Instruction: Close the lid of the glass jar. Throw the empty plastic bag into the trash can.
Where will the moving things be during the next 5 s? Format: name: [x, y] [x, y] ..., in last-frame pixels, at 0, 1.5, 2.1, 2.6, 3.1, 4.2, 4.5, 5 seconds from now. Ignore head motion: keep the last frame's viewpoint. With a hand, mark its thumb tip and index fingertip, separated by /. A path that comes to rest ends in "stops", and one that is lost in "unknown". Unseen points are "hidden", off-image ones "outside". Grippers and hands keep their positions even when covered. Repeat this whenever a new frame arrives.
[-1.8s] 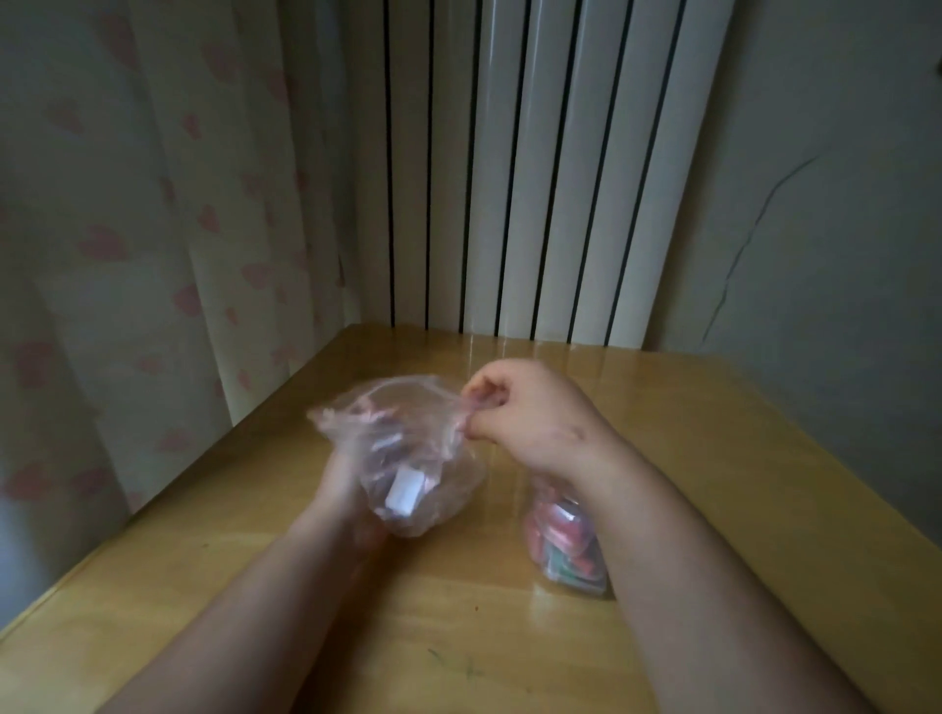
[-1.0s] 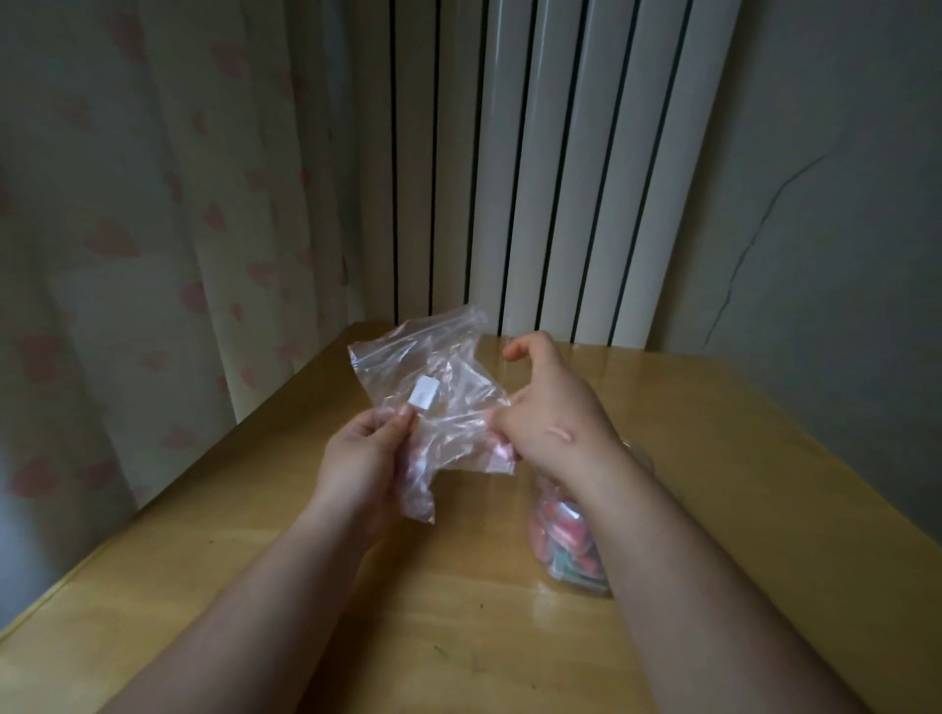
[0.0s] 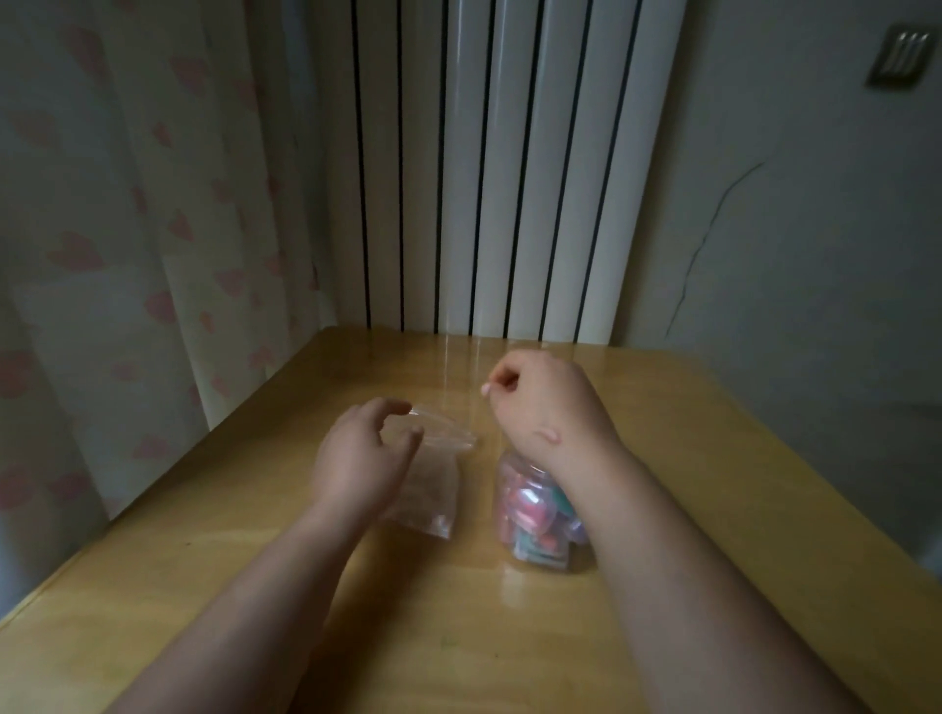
clear plastic zip bag: [427, 478] [427, 478] [427, 478] [427, 478] [427, 478] [427, 478] [421, 470] [425, 407]
clear jar lid: hidden [524, 403] [517, 427] [513, 426] [529, 425] [522, 427] hidden hidden
clear glass jar: [539, 515] [546, 488] [542, 492] [538, 490] [545, 482] [520, 509] stops
left hand: [418, 419]/[410, 400] [565, 463]/[505, 417] [565, 472]/[502, 414] [557, 463]/[490, 399] [567, 492]/[512, 425] [479, 465]/[467, 401] [365, 450]/[350, 423] [377, 411]/[342, 394]
right hand: [488, 379]/[484, 389] [521, 384]/[505, 357] [490, 404]/[512, 392] [494, 409]/[496, 399] [518, 407]/[506, 392] [516, 402]/[507, 396] [465, 392]/[451, 391] [468, 406]/[469, 377]

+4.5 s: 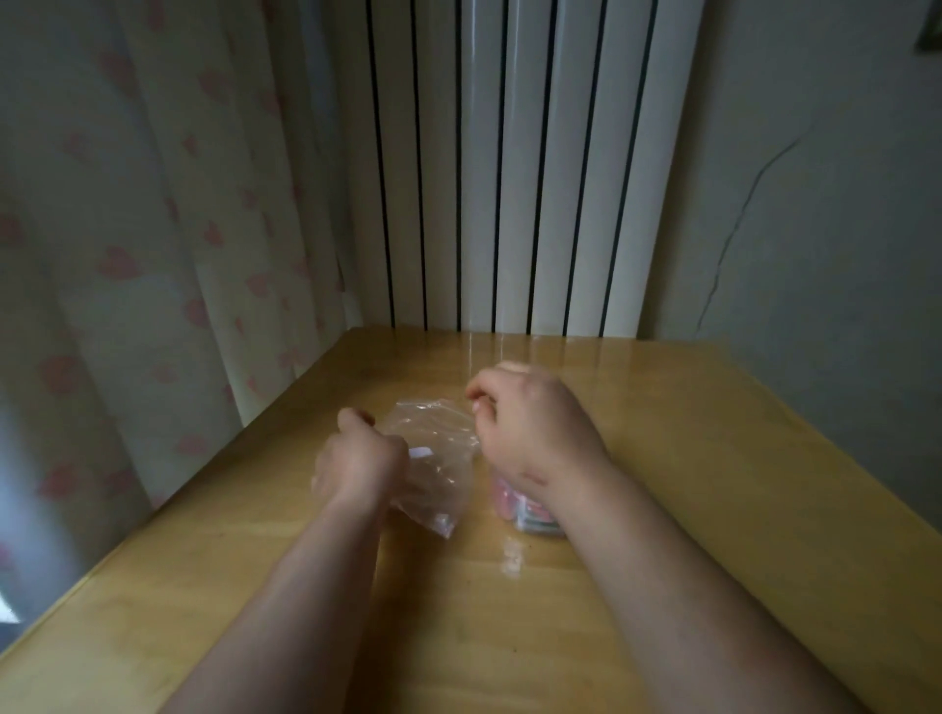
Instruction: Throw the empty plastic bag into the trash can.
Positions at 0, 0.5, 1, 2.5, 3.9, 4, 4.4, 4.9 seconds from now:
clear plastic zip bag: [431, 464] [427, 398] [446, 400] [464, 434] [458, 428] [457, 428] [502, 436] [829, 545]
left hand: [385, 446]/[371, 420] [394, 407]/[358, 390] [400, 415]/[404, 406] [426, 412]/[423, 367] [432, 438]/[403, 346] [430, 451]/[407, 348] [443, 428]/[430, 335] [606, 485]/[597, 348]
right hand: [479, 387]/[466, 386] [482, 401]/[483, 372] [530, 396]/[504, 370] [508, 396]/[498, 351] [537, 390]/[533, 356] [541, 396]/[532, 369] [583, 417]/[566, 373] [801, 473]/[806, 397]

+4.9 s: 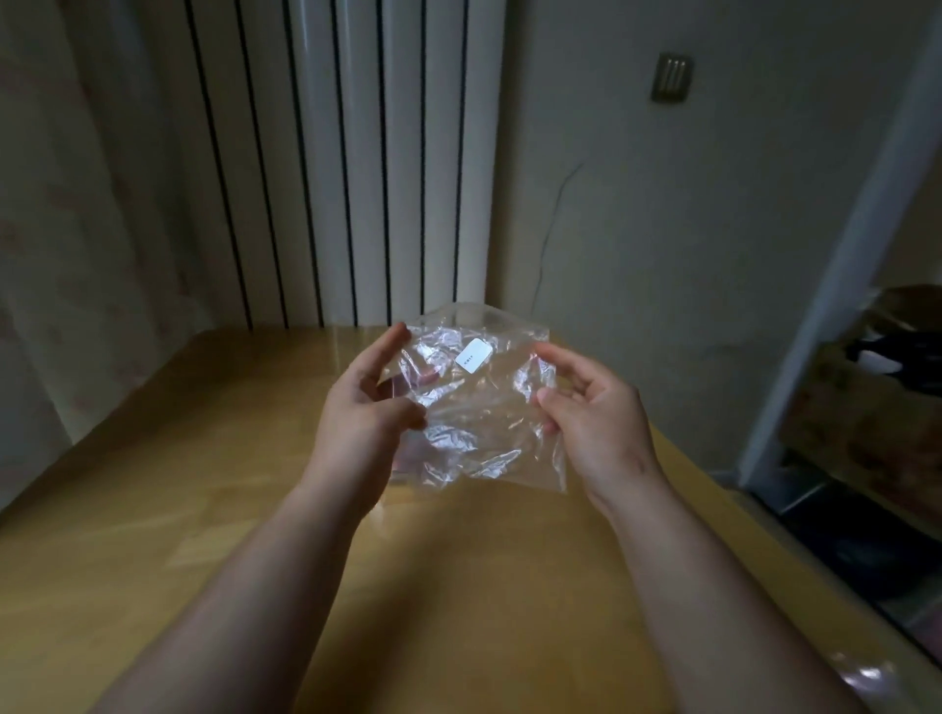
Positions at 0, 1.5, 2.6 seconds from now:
clear plastic zip bag: [474, 400] outside outside
left hand: [418, 421]/[405, 322] outside outside
right hand: [539, 393]/[534, 343] outside outside

